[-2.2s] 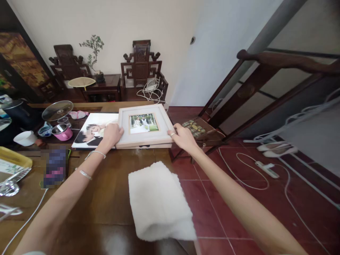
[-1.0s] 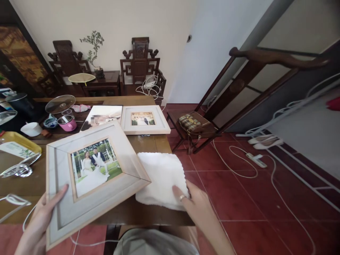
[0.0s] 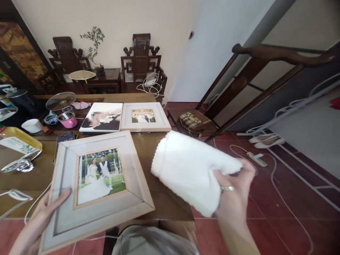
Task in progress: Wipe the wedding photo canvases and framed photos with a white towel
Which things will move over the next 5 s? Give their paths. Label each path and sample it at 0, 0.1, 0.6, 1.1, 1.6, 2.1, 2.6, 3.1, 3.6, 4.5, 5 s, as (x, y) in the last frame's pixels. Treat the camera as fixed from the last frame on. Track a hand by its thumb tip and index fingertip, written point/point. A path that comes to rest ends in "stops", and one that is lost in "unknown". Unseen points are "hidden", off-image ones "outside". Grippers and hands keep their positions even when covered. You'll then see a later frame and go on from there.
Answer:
framed garden wedding photo: (100, 177) (109, 175) (120, 171) (121, 172) (134, 169) (133, 168) (134, 168) (135, 168) (132, 168) (134, 167) (135, 166)
white towel: (190, 170) (188, 170) (181, 167) (197, 152) (177, 138) (156, 138) (154, 144) (157, 146) (161, 188) (164, 194) (158, 144)
left hand: (77, 191)/(71, 185) (87, 186)/(81, 181) (101, 175)/(97, 173) (103, 177)/(98, 172) (115, 172)/(112, 169) (107, 167)/(104, 161) (109, 166)/(118, 154) (110, 164)/(117, 153) (110, 166)/(119, 156) stops
right hand: (208, 169)/(221, 159) (208, 163)/(224, 159) (192, 154)/(190, 155) (205, 139)/(205, 137) (172, 156)/(166, 160) (163, 155)/(148, 150) (157, 160)/(142, 157) (155, 163)/(142, 159) (166, 215)/(148, 210) (161, 217)/(147, 220) (156, 159)/(142, 152)

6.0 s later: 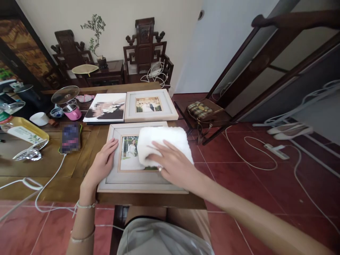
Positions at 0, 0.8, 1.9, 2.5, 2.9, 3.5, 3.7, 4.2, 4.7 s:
white towel: (164, 147) (172, 183) (167, 182) (161, 124) (161, 162) (159, 139) (157, 123) (156, 183) (149, 129)
right hand: (164, 165)/(146, 159) (168, 206)/(152, 207) (162, 204)/(149, 207) (157, 139)/(144, 133) (155, 185)/(142, 181) (155, 156)/(140, 150) (152, 139)/(140, 132) (150, 213)/(136, 208) (146, 145)/(132, 139)

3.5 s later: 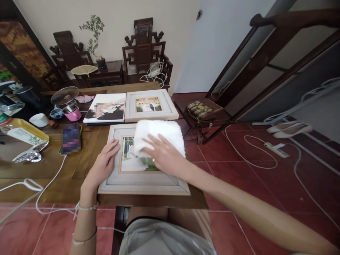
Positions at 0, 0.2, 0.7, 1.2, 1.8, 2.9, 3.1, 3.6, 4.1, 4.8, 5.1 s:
white towel: (159, 139) (158, 123) (157, 183) (149, 129) (155, 183) (151, 176) (147, 178) (143, 124) (147, 181) (134, 147) (151, 173)
left hand: (116, 154)/(124, 145) (115, 154)/(124, 146) (114, 153)/(122, 144) (115, 154)/(123, 145) (114, 153)/(122, 144) (114, 154)/(123, 144) (115, 154)/(123, 144) (115, 154)/(122, 143) (114, 153)/(122, 143) (112, 152)/(111, 135) (116, 152)/(118, 140)
right hand: (155, 156)/(141, 150) (152, 139)/(140, 132) (152, 213)/(138, 208) (146, 145)/(133, 139) (147, 214)/(135, 205) (143, 205)/(131, 199) (142, 203)/(128, 200) (136, 141)/(127, 137) (145, 213)/(127, 204) (125, 167)/(118, 166) (147, 202)/(136, 198)

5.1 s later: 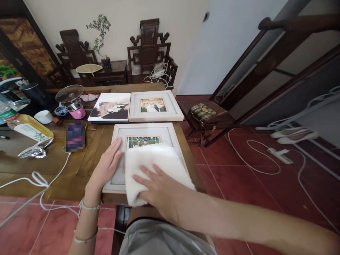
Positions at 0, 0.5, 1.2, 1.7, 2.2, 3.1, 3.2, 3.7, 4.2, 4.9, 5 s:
white towel: (156, 174) (165, 131) (148, 127) (176, 118) (182, 160) (171, 135) (176, 152) (171, 154) (170, 141) (167, 137) (166, 126)
right hand: (152, 203)/(140, 197) (164, 132)/(154, 121) (155, 137)/(139, 141) (182, 133)/(164, 131) (185, 187)/(163, 180) (168, 151)/(154, 146) (174, 176)/(158, 170) (175, 177)/(154, 170) (169, 155)/(153, 149) (169, 155)/(150, 148) (167, 143)/(150, 137)

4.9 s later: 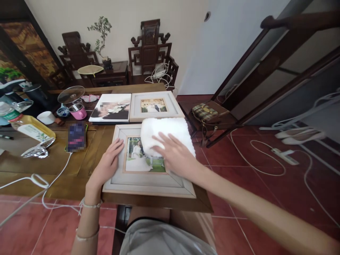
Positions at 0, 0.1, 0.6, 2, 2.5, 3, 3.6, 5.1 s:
white towel: (166, 137) (165, 127) (172, 167) (165, 185) (161, 125) (163, 193) (156, 130) (156, 169)
right hand: (169, 155)/(150, 149) (167, 144)/(150, 137) (174, 196)/(152, 189) (167, 213)/(144, 207) (158, 143)/(143, 135) (162, 225)/(140, 214) (156, 147)/(140, 140) (157, 194)/(138, 191)

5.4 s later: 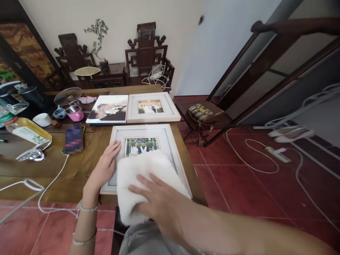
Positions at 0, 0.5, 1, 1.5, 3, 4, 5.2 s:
white towel: (149, 186) (152, 132) (147, 186) (149, 133) (137, 158) (142, 126) (186, 181)
left hand: (116, 155)/(125, 144) (115, 156)/(124, 145) (116, 155)/(124, 144) (116, 155)/(124, 145) (114, 155)/(114, 136) (121, 155)/(126, 146) (116, 155)/(125, 144)
right hand: (152, 213)/(134, 211) (153, 148)/(136, 144) (151, 216)/(132, 212) (151, 150)/(134, 147) (124, 180)/(123, 179) (146, 138)/(130, 140) (184, 207)/(165, 202)

